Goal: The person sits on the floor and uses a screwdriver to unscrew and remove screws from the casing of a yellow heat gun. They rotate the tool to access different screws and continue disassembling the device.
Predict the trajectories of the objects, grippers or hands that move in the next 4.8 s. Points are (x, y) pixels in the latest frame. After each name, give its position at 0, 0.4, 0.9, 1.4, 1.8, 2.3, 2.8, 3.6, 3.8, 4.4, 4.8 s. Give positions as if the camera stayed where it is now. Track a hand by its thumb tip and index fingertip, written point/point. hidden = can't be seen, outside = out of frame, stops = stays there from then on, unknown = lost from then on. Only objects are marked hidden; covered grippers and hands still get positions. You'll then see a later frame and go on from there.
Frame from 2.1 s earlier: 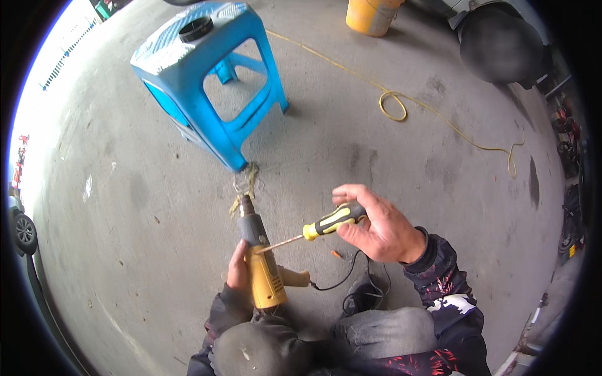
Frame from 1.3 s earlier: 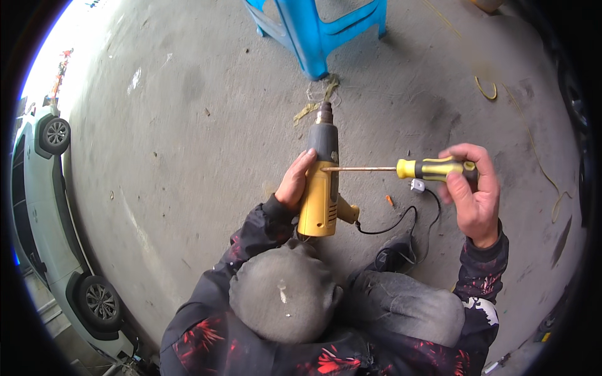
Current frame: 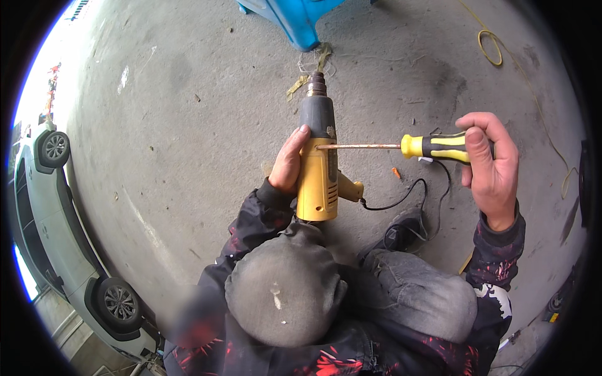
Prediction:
yellow heat gun: (319, 164) (319, 163) (319, 163) (318, 164) (318, 159) (314, 162) (312, 157) (302, 152) stops
yellow and black screwdriver: (423, 147) (416, 142) (424, 134) (518, 126) (496, 125) (459, 130) (451, 132) (451, 132) (451, 132) (451, 132) (457, 125)
small metal screw: (414, 121) (414, 121) (414, 121) (414, 121) (414, 121) (414, 121) (397, 136) (354, 171) (335, 187) (323, 194) hidden
left hand: (305, 129)/(322, 136) (299, 126)/(326, 136) (303, 129)/(323, 137) (298, 125)/(327, 140) (302, 122)/(326, 135) (295, 125)/(326, 141) (290, 129)/(328, 136) (277, 127)/(321, 124) (275, 124)/(325, 126) (281, 121)/(331, 124) (275, 122)/(324, 123)
right hand: (459, 140)/(458, 115) (472, 142)/(469, 114) (466, 130)/(463, 117) (450, 148)/(453, 125) (501, 126)/(496, 116) (459, 139)/(464, 141) (416, 118)/(420, 120) (393, 130)/(392, 133) (344, 188)/(340, 181) (331, 197)/(330, 188) (392, 129)/(397, 124)

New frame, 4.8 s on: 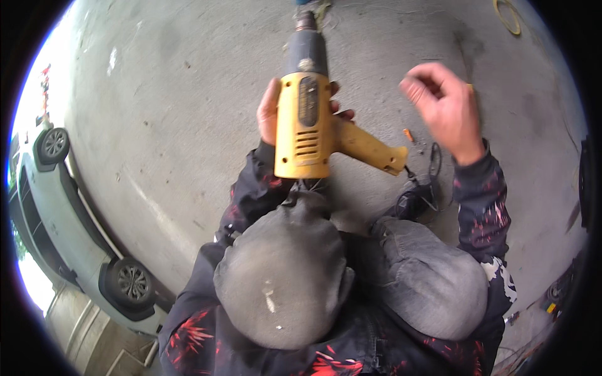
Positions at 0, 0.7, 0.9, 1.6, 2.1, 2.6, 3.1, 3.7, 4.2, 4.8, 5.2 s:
yellow heat gun: (305, 111) (293, 103) (290, 100) (289, 102) (289, 101) (292, 103) (302, 95) (299, 80) (295, 83) (295, 83) (319, 69)
yellow and black screwdriver: (475, 89) (483, 81) (495, 73) (442, 141) (442, 143) (417, 157) (442, 108) (480, 82) (471, 94) (475, 93) (493, 82)
left hand: (269, 80)/(326, 78) (264, 75)/(313, 74) (260, 75)/(309, 75) (257, 76)/(309, 75) (258, 76)/(309, 75) (260, 75)/(312, 73) (275, 63)/(319, 71) (267, 52)/(310, 52) (265, 57)/(308, 56) (265, 55)/(305, 53) (282, 35)/(322, 38)
right hand: (407, 86)/(411, 81) (482, 90)/(489, 92) (506, 100)/(510, 89) (472, 167)/(482, 129) (473, 170)/(484, 133) (481, 211)/(476, 157) (514, 77)/(499, 79) (548, 77)/(516, 53) (540, 81)/(506, 60) (544, 84)/(514, 56) (543, 75)/(515, 59)

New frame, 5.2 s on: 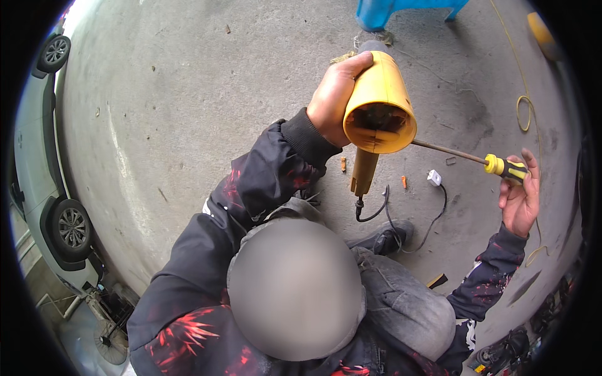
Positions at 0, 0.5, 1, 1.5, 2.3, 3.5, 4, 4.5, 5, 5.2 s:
yellow heat gun: (378, 98) (371, 96) (370, 96) (369, 98) (367, 99) (363, 96) (362, 97) (357, 98) (345, 90) (343, 90)
yellow and black screwdriver: (502, 167) (502, 173) (505, 174) (505, 173) (502, 173) (504, 178) (501, 184) (499, 191) (474, 186) (480, 182)
left hand: (365, 53)/(394, 73) (359, 53)/(389, 72) (359, 53)/(390, 69) (356, 50)/(388, 72) (354, 51)/(387, 72) (353, 51)/(388, 72) (354, 52)/(387, 75) (343, 52)/(383, 75) (333, 54)/(369, 76) (331, 52)/(368, 77)
right hand: (541, 174)/(522, 155) (537, 175)/(524, 155) (534, 180)/(517, 160) (547, 185)/(529, 163) (540, 184)/(524, 164) (547, 191)/(532, 166) (542, 200)/(525, 166) (528, 203)/(521, 171) (522, 177)/(516, 162) (532, 198)/(526, 173)

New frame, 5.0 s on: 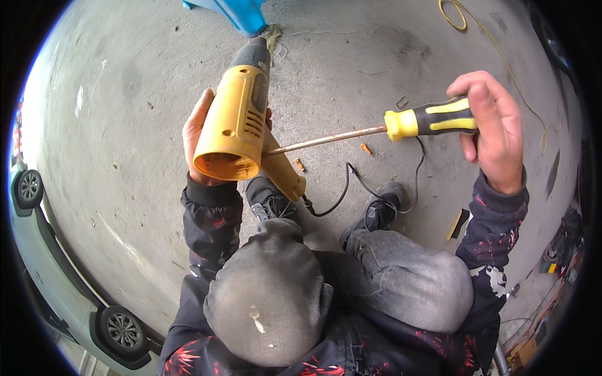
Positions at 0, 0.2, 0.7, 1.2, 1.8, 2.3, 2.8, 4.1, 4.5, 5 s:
yellow heat gun: (237, 115) (236, 116) (236, 116) (232, 116) (234, 118) (259, 113) (263, 112) (263, 128) (240, 123) (264, 129)
yellow and black screwdriver: (417, 122) (424, 119) (419, 118) (412, 122) (414, 120) (444, 146) (455, 141) (432, 132) stops
small metal screw: hidden hidden hidden hidden hidden hidden hidden hidden (421, 175) (398, 175)
left hand: (206, 94)/(252, 86) (204, 94)/(253, 87) (205, 93)/(252, 87) (201, 98)/(254, 90) (205, 98)/(256, 90) (232, 88)/(274, 87) (240, 87)/(281, 86) (233, 104)/(292, 103) (210, 103)/(262, 99) (233, 108)/(286, 99)
right hand: (459, 82)/(449, 68) (481, 100)/(462, 74) (478, 110)/(452, 80) (456, 130)/(446, 95) (459, 124)/(450, 94) (474, 145)/(479, 129) (483, 130)/(482, 109) (434, 157)/(434, 160) (428, 175)/(427, 177) (444, 161)/(442, 161)

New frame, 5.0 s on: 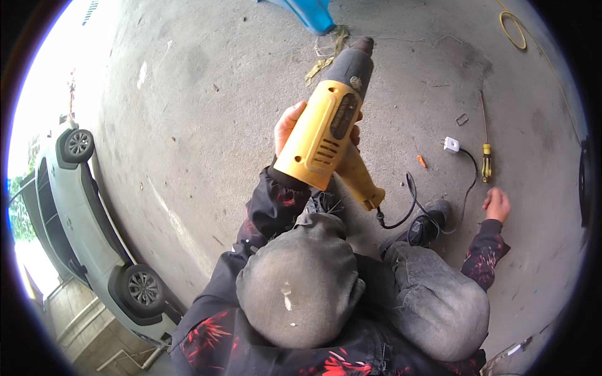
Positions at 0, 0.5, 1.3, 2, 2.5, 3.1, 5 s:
yellow heat gun: (325, 125) (348, 129) (351, 131) (339, 126) (329, 123) stops
yellow and black screwdriver: (486, 155) (486, 155) (498, 149) (506, 144) (487, 178) (478, 175) (505, 188)
small metal screw: (447, 192) (351, 173) (333, 169) (319, 159) (316, 155) (317, 154) hidden
left hand: (298, 101)/(349, 99) (319, 103)/(365, 106) (330, 105)/(374, 112) (317, 104)/(365, 105) (304, 103)/(348, 100) (305, 100)/(351, 99) (311, 104)/(342, 105)
right hand: (493, 186)/(492, 186) (357, 182)/(358, 170) (458, 132)/(460, 126) (506, 157)/(504, 157) (506, 198)/(507, 163) (497, 194)/(497, 161) (571, 225)/(550, 151)

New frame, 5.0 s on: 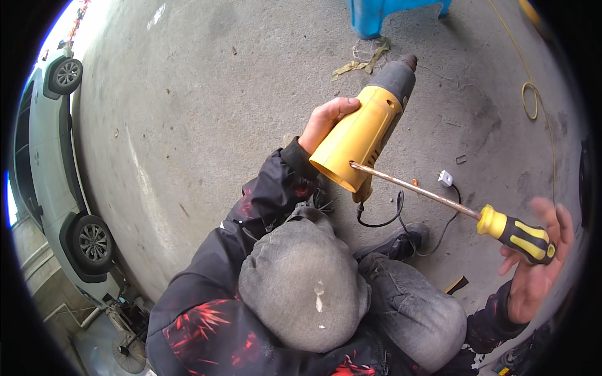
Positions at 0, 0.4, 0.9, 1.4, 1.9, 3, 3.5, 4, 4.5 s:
yellow heat gun: (363, 129) (361, 127) (360, 126) (358, 123) (351, 115) (349, 114) (347, 111) (345, 111) (334, 109)
yellow and black screwdriver: (504, 228) (502, 227) (506, 225) (503, 225) (507, 217) (505, 221) (501, 214) (501, 235) (498, 236)
left hand: (353, 101)/(376, 113) (351, 98)/(372, 109) (352, 98)/(373, 110) (346, 94)/(371, 106) (343, 95)/(364, 94) (347, 110)/(356, 84) (344, 109)/(351, 79) (338, 110)/(346, 75) (302, 105)/(357, 77)
right hand: (552, 263)/(542, 211) (555, 265)/(550, 202) (551, 263)/(552, 201) (547, 263)/(544, 210) (548, 251)/(542, 203) (537, 241)/(538, 209) (542, 221)/(525, 199) (536, 253)/(535, 217) (529, 263)/(540, 225)

